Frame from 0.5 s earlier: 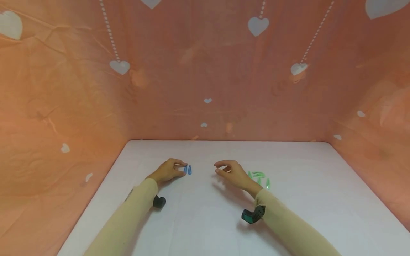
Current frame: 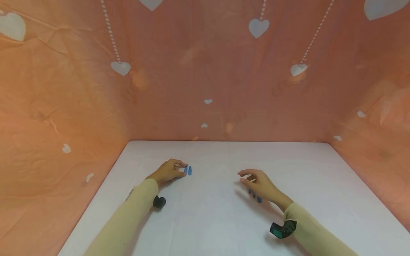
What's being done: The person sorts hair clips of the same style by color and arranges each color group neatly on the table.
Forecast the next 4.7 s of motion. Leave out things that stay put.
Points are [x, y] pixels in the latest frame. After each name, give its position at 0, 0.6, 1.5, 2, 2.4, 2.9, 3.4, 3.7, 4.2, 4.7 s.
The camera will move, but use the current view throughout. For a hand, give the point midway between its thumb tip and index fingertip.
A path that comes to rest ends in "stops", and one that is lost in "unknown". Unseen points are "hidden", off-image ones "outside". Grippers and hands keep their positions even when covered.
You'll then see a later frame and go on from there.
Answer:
blue snap hair clip: [259, 199] [259, 199] [259, 194] [261, 190] [259, 184] [248, 179] [237, 177] [230, 177] [217, 174] [206, 170]
right hand: [237, 178] [253, 187] [255, 194] [257, 189] [255, 183] [245, 177] [234, 176] [227, 175] [215, 173] [204, 170]

